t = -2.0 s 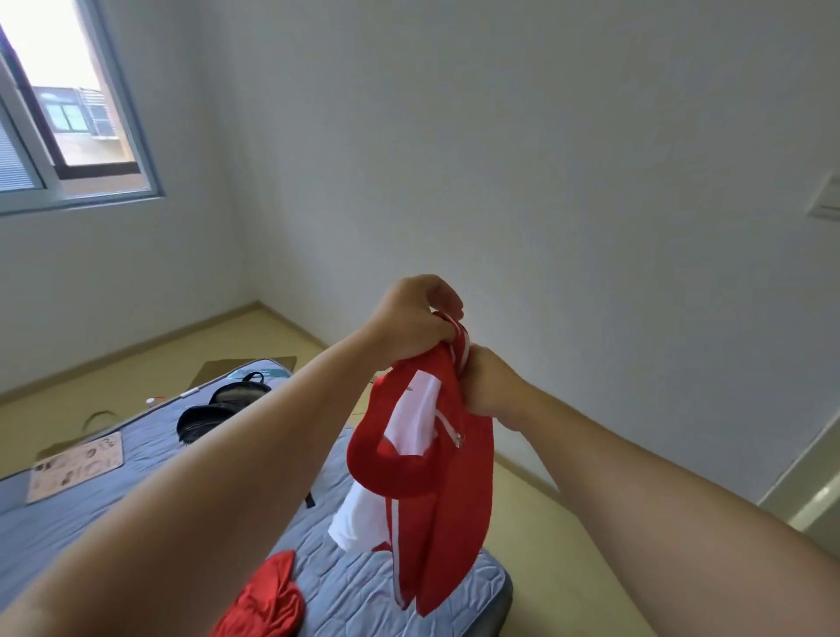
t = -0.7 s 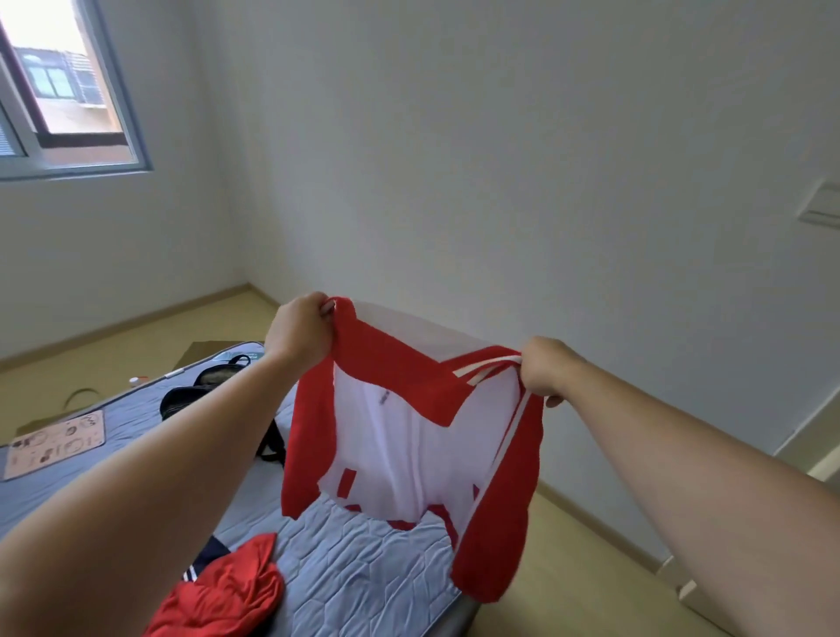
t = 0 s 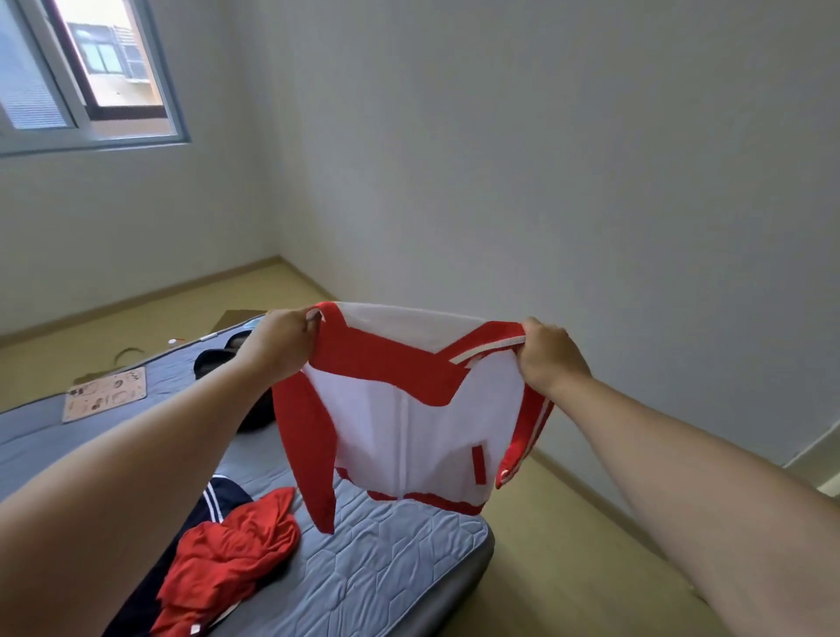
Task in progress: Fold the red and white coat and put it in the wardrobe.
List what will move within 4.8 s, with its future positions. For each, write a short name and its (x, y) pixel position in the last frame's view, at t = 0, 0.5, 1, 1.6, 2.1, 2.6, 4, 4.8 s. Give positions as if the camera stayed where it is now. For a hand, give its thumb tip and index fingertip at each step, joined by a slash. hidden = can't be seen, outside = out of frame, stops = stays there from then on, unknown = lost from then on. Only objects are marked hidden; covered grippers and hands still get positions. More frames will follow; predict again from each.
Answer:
red and white coat: (404, 420) (418, 463) (446, 527) (410, 550) (339, 513) (323, 515) (343, 532) (348, 543)
left hand: (307, 318)/(311, 336) (277, 370)/(257, 405) (309, 489)/(285, 498) (311, 535)/(269, 581) (271, 512)/(247, 537) (244, 482)/(223, 497) outside (370, 619)/(362, 611)
right hand: (530, 344)/(526, 345) (512, 352)/(499, 349) (520, 375)/(506, 369) (453, 431)/(467, 434) (389, 441)/(398, 443) (339, 427)/(353, 418) (442, 563)/(448, 561) (439, 528)/(448, 522)

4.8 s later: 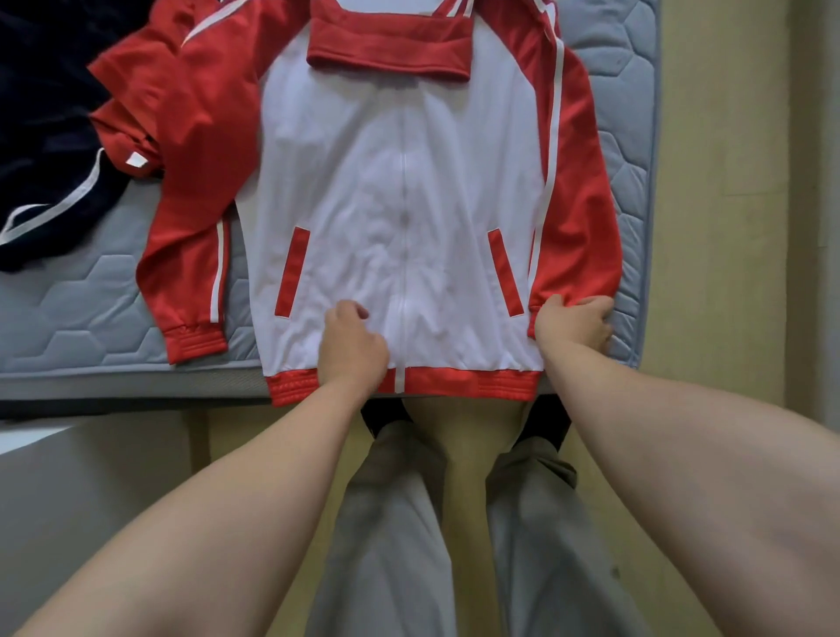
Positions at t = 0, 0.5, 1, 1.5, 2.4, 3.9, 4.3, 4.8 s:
red and white coat: (400, 210) (407, 192) (393, 189) (373, 180) (451, 61) (348, 169) (360, 155) (388, 176)
left hand: (368, 335)/(364, 316) (481, 300)/(475, 315) (322, 291)/(320, 291) (316, 256)/(298, 237) outside (183, 236)/(200, 242) (159, 195)/(148, 192) (358, 223)/(386, 190)
right hand: (559, 303)/(581, 308) (481, 338)/(477, 318) (414, 314)/(415, 313) (450, 199)/(454, 201) outside (263, 209)/(255, 201) (292, 200)/(295, 195) (468, 163)/(453, 169)

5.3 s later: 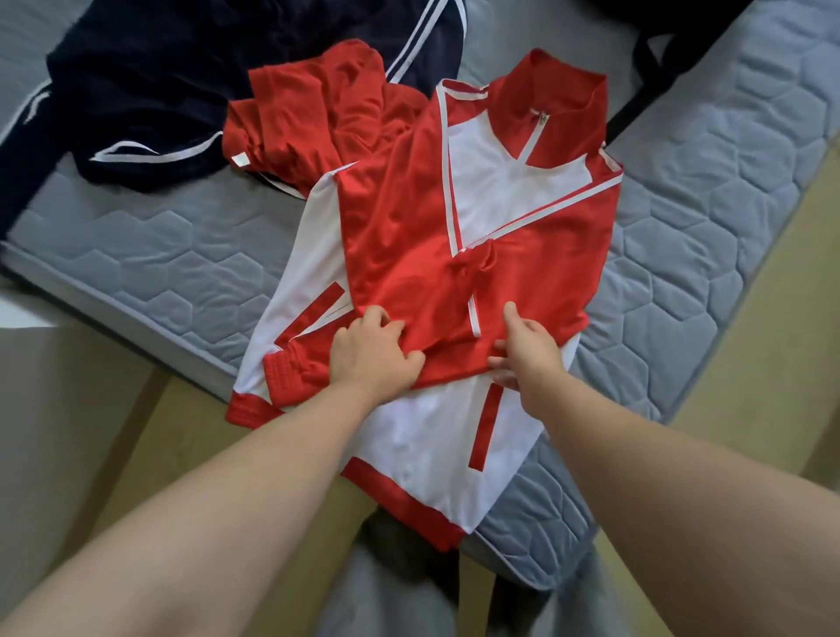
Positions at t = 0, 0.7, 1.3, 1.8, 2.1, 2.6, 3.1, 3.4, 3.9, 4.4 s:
red and white coat: (440, 282) (438, 281) (430, 295) (435, 297) (435, 296) (451, 277) (466, 270) (483, 248) (479, 257) (413, 321)
left hand: (415, 349)/(403, 321) (438, 375)/(448, 368) (413, 412)/(383, 411) (420, 453)/(406, 438) (404, 444)/(397, 435) (397, 223)/(378, 208) (472, 108)/(449, 92) (463, 83)/(460, 62) (445, 89)/(451, 89) (315, 328)/(327, 308)
right hand: (510, 299)/(504, 321) (491, 312)/(532, 303) (469, 440)/(499, 418) (459, 469)/(476, 457) (470, 433)/(487, 418) (557, 269)/(580, 263) (600, 180)/(596, 194) (627, 153)/(640, 150) (572, 190)/(599, 223) (439, 407)/(454, 404)

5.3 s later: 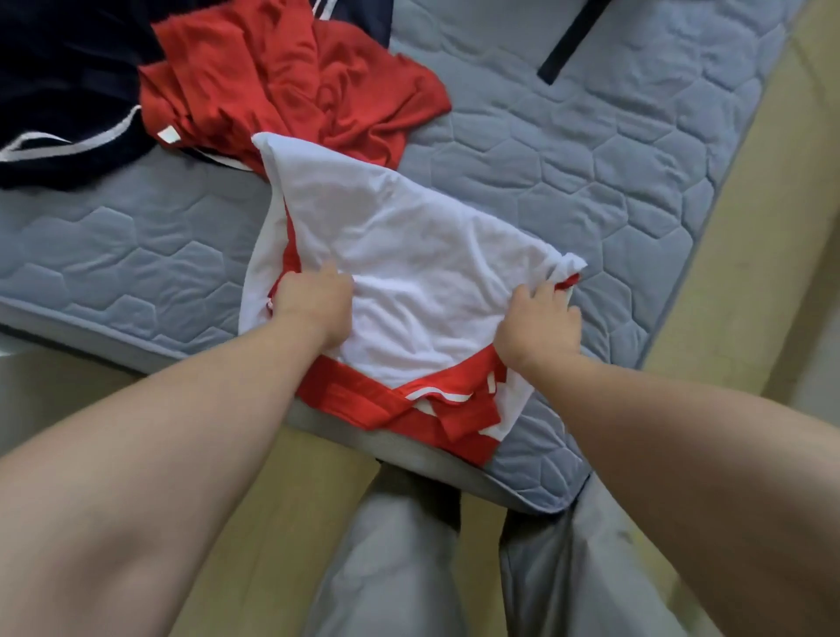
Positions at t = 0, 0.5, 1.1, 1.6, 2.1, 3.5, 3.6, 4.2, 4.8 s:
red and white coat: (413, 302) (451, 306) (486, 315) (467, 301) (421, 293) (405, 303) (412, 306) (408, 324) (388, 355)
left hand: (335, 301)/(339, 285) (493, 228)/(513, 208) (530, 226)/(527, 229) (511, 243)/(519, 235) (341, 169)/(317, 151) (335, 187)/(348, 180) (328, 200)/(340, 195) (253, 282)/(268, 278) (277, 382)/(289, 367)
right hand: (519, 319)/(526, 299) (561, 256)/(561, 265) (600, 267)/(603, 265) (611, 272)/(594, 285) (503, 250)/(502, 224) (544, 280)/(546, 266) (544, 283)/(542, 276) (557, 339)/(561, 327) (486, 434)/(488, 413)

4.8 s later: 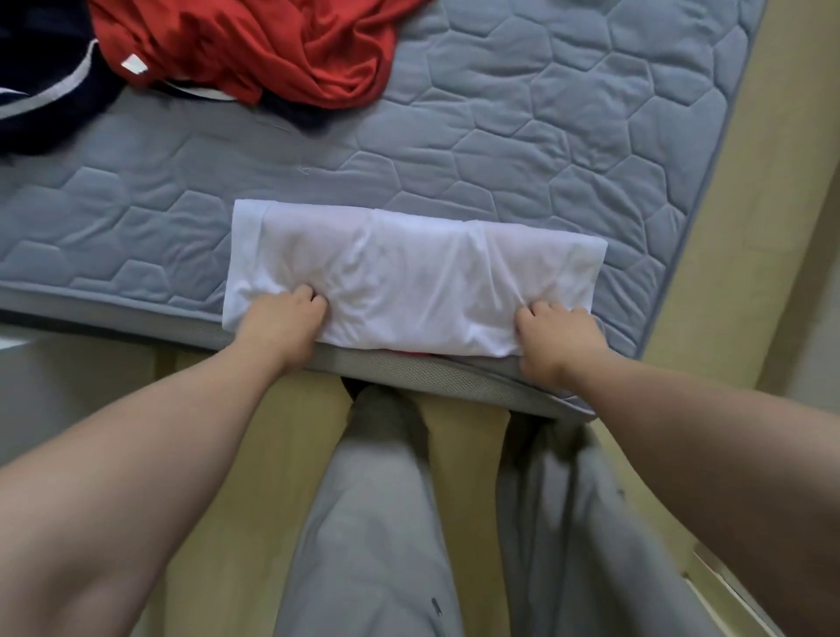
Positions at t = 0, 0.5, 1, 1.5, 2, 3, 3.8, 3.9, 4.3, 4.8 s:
red and white coat: (413, 282) (421, 279) (420, 282) (426, 272) (470, 127) (492, 198) (570, 189) (537, 185) (484, 215) (461, 223)
left hand: (305, 327)/(314, 309) (310, 237)/(318, 213) (301, 236)/(302, 217) (296, 239)/(309, 232) (325, 178)/(337, 172) (477, 213)/(450, 149) (561, 215)/(582, 215) (509, 215)/(518, 216) (373, 187)/(408, 220) (406, 221)/(406, 226)
right hand: (527, 346)/(525, 326) (535, 268)/(534, 245) (545, 275)/(544, 249) (547, 269)/(536, 244) (632, 101)/(617, 78) (601, 157)/(610, 171) (622, 164)/(659, 177) (561, 174)/(579, 178) (417, 242)/(418, 225) (496, 194)/(504, 169)

